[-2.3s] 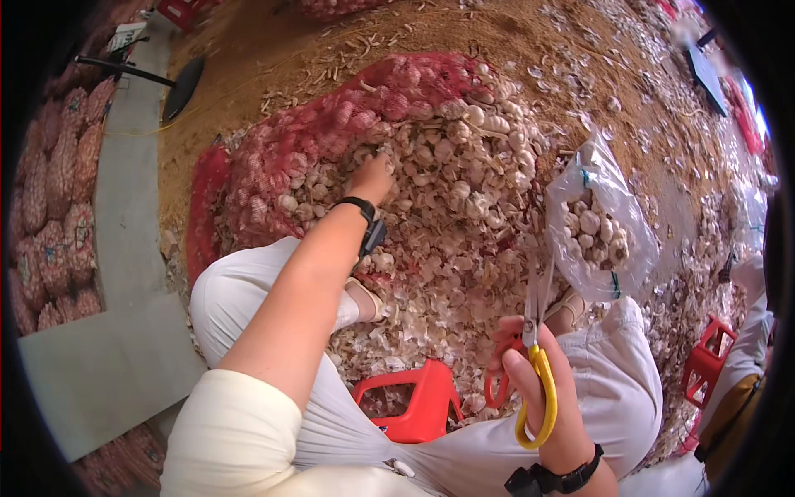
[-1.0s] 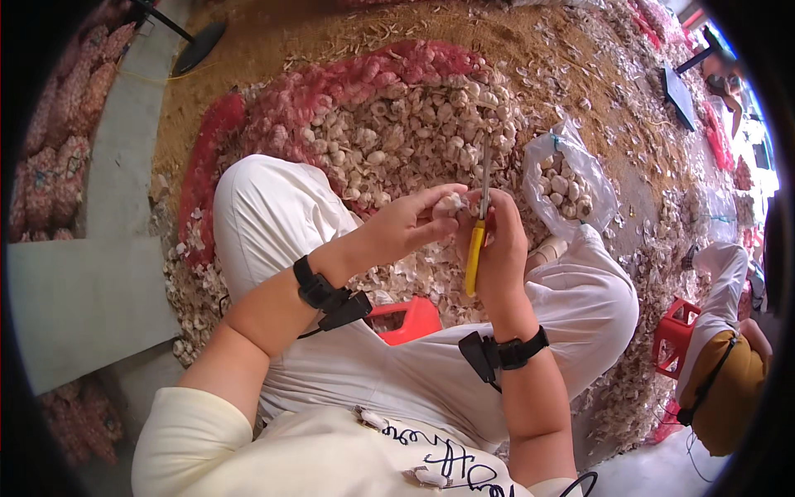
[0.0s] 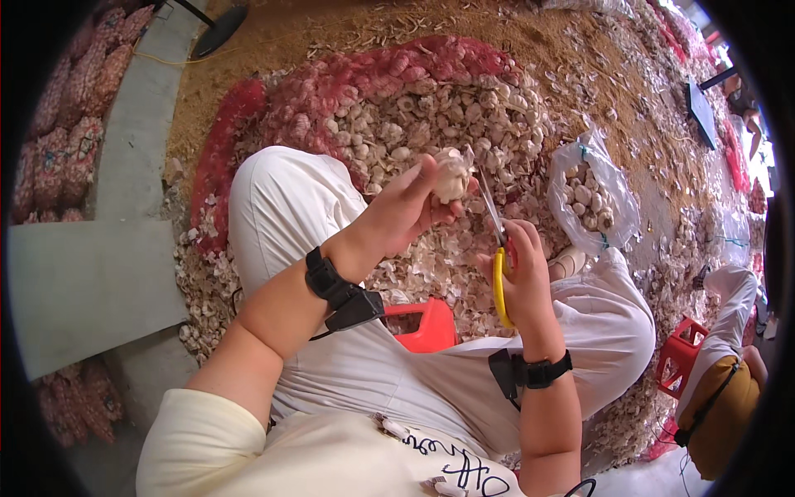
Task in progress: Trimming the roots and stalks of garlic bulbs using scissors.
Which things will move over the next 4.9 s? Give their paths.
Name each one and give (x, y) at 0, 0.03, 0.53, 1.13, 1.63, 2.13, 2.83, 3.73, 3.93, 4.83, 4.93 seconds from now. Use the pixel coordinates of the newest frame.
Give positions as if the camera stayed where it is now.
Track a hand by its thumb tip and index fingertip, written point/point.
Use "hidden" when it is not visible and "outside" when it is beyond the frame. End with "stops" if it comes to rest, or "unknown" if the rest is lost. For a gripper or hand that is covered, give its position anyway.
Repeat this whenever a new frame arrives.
scissors with yellow and red handles: (502, 239) (500, 238) (490, 244) (488, 248) (487, 249) (526, 237) (529, 242) (517, 244) (525, 241) (544, 241) (529, 238)
garlic bulb: (450, 175) (449, 174) (452, 180) (463, 195) (460, 197) (473, 208) (482, 235) (469, 253) (476, 250) (487, 234) (477, 234)
left hand: (422, 154)/(464, 169) (423, 156)/(462, 168) (449, 182)/(450, 162) (471, 223)/(458, 178) (472, 224)/(459, 180) (474, 216)/(485, 186) (479, 222)/(489, 210) (478, 219)/(477, 217) (467, 206)/(472, 213) (495, 255)/(491, 215) (494, 254)/(488, 208)
right hand: (477, 258)/(498, 224) (475, 258)/(498, 224) (464, 260)/(488, 227) (461, 253)/(470, 245) (455, 252)/(470, 242) (496, 232)/(497, 220) (493, 238)/(489, 215) (481, 242)/(484, 218) (493, 239)/(491, 216) (495, 230)/(513, 208) (479, 238)/(501, 212)

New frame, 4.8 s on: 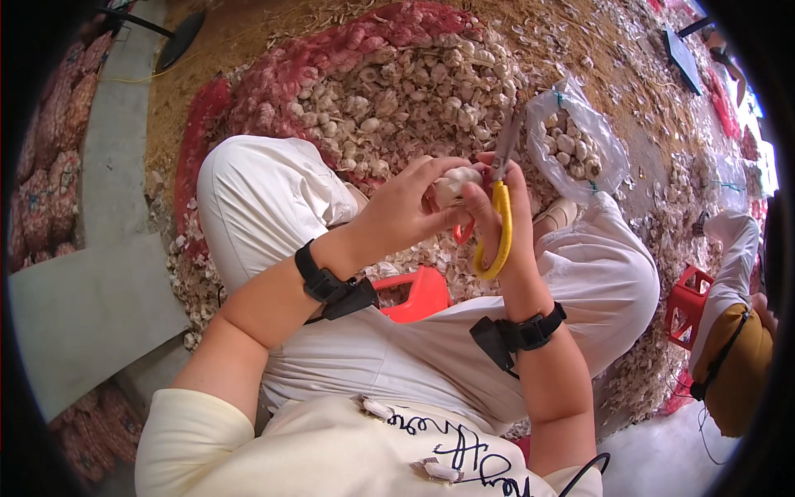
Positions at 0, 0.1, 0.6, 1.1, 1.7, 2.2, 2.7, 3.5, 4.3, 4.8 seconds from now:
scissors with yellow and red handles: (498, 175) (484, 176) (478, 186) (436, 211) stops
garlic bulb: (457, 189) (446, 190) (398, 134) (416, 161) (450, 181) (438, 171) (438, 177) (438, 180) (451, 191) (447, 175)
left hand: (467, 209)/(460, 169) (466, 208)/(455, 161) (389, 117)/(404, 123) (394, 136)/(422, 137) (457, 202)/(459, 149) (448, 200)/(444, 144) (460, 208)/(443, 152) (451, 211)/(440, 154) (457, 226)/(459, 163) (443, 200)/(432, 158)
right hand: (464, 182)/(482, 158) (448, 193)/(470, 165) (461, 208)/(480, 183) (454, 165)/(446, 157) (464, 185)/(464, 156) (447, 191)/(456, 156) (458, 182)/(455, 162) (454, 192)/(460, 181) (475, 173)/(457, 173) (458, 187)/(452, 152)

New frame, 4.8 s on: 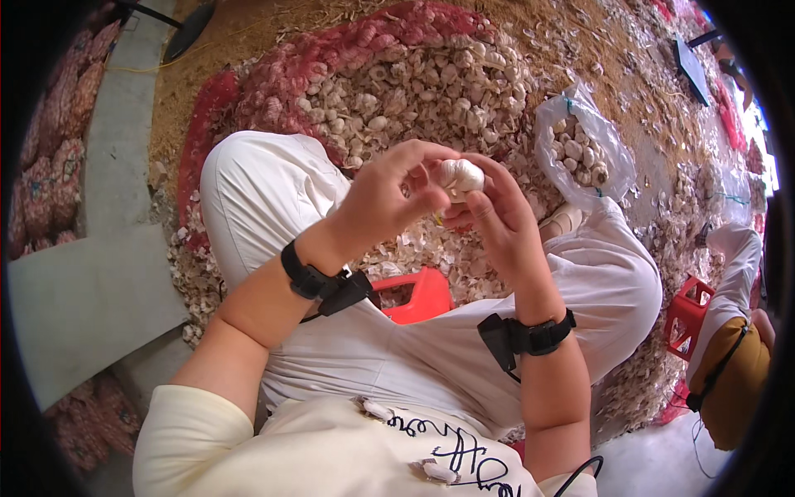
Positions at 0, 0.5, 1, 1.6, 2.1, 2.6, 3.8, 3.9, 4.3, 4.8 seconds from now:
scissors with yellow and red handles: (447, 219) (447, 219) (447, 219) (447, 219) (447, 219) (447, 219) (447, 219) (447, 219) (447, 219) (465, 124)
garlic bulb: (458, 178) (456, 186) (457, 195) (459, 185) (450, 191) (452, 187) hidden hidden hidden hidden
left hand: (454, 204)/(444, 160) (461, 199)/(450, 182) (440, 161)/(449, 176) (461, 206)/(462, 156) (438, 160)/(438, 173) (439, 169)/(439, 178) (434, 193)/(443, 196) (439, 171)/(442, 173) (355, 130)/(351, 132) (373, 119)/(362, 103)
right hand: (469, 191)/(464, 155) (463, 189)/(452, 164) (487, 181)/(454, 166) (458, 206)/(463, 167) (465, 195)/(450, 172) (468, 196)/(453, 170) (562, 150)/(546, 135) (576, 121)/(557, 107) (461, 220)/(475, 208) (451, 224)/(475, 212)

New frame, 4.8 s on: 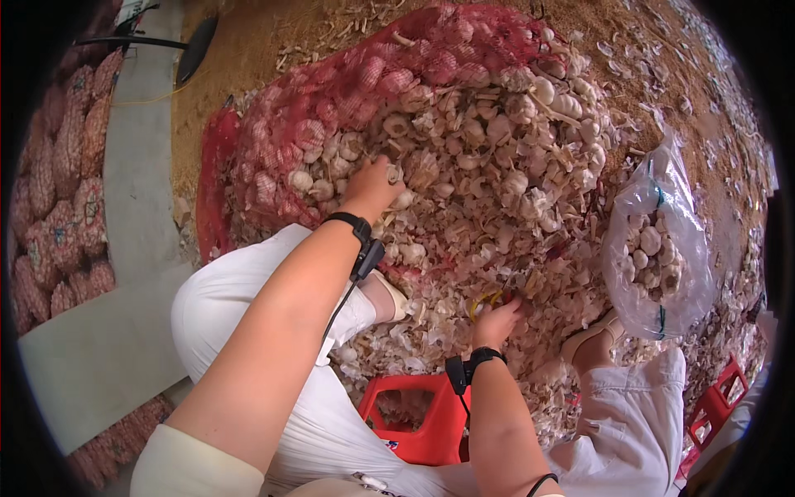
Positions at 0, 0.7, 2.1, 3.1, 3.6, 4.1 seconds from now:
scissors with yellow and red handles: (507, 293) (563, 396) outside outside (458, 455) (514, 373)
garlic bulb: (389, 173) (427, 356) (451, 477) (398, 466) (414, 439) (360, 400)
left hand: (398, 184)/(384, 157) (432, 377)/(443, 330) outside/(472, 450) (390, 496)/(411, 426) (422, 475)/(436, 409) (324, 385)/(381, 381)
right hand: (490, 308)/(519, 295) (540, 372)/(566, 345) (454, 468)/(452, 460) (421, 483)/(473, 448) (433, 452)/(476, 424) (497, 389)/(519, 362)

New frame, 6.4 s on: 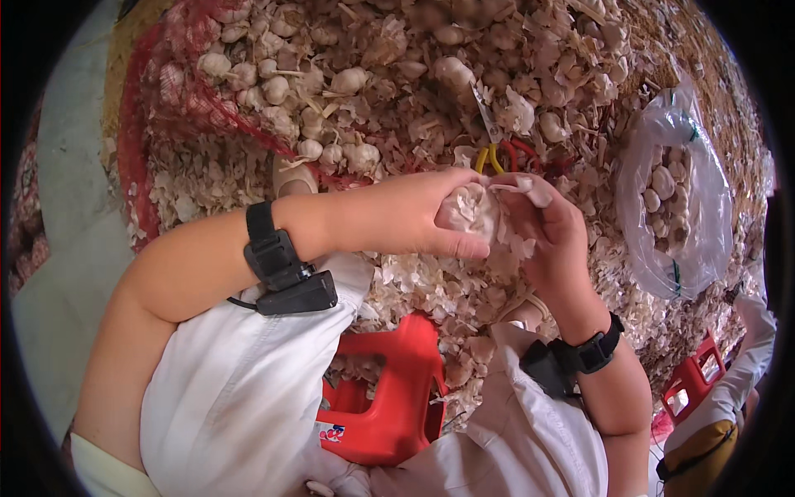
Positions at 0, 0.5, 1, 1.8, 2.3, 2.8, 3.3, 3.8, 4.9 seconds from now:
garlic bulb: (470, 214) (477, 210) (479, 208) (479, 212) (503, 210) (486, 215) (489, 214) (493, 207) (505, 197)
left hand: (478, 251)/(475, 191) (495, 203)/(486, 192) (485, 208)/(473, 184) (483, 193)/(484, 177) (475, 229)/(487, 203) (474, 170)/(462, 174) (472, 176)/(464, 172) (492, 258)/(502, 175) (469, 159)/(480, 147)
right hand: (512, 192)/(496, 178) (485, 228)/(483, 182) (488, 217)/(481, 177) (488, 232)/(478, 185) (516, 217)/(488, 192) (510, 220)/(479, 193) (513, 221)/(482, 192) (515, 210)/(489, 181) (525, 204)/(516, 158)

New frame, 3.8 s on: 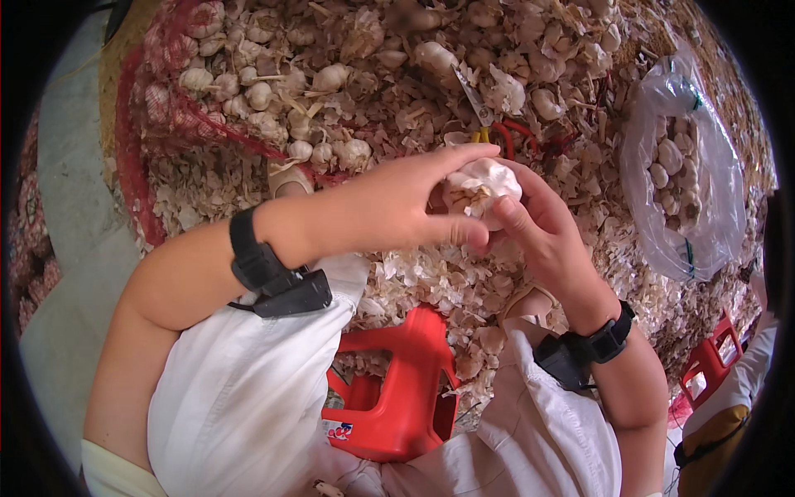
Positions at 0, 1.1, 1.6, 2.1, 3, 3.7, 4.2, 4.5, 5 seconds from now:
garlic bulb: (482, 193) (493, 181) (493, 178) (472, 200) (474, 186) (478, 198) (486, 180) (494, 181) (507, 178)
left hand: (482, 248)/(491, 157) (449, 144)/(464, 129) (466, 198)/(458, 183) (484, 223)/(480, 172) (480, 220)/(480, 161) (471, 162)/(480, 170) (495, 225)/(487, 141) (504, 185)/(496, 156) (498, 229)/(496, 149)
right hand: (504, 194)/(477, 165) (513, 188)/(504, 138) (504, 188)/(506, 153) (515, 207)/(513, 161) (608, 196)/(593, 142) (519, 178)/(489, 145) (532, 169)/(504, 134) (515, 183)/(495, 140) (547, 159)/(493, 160)

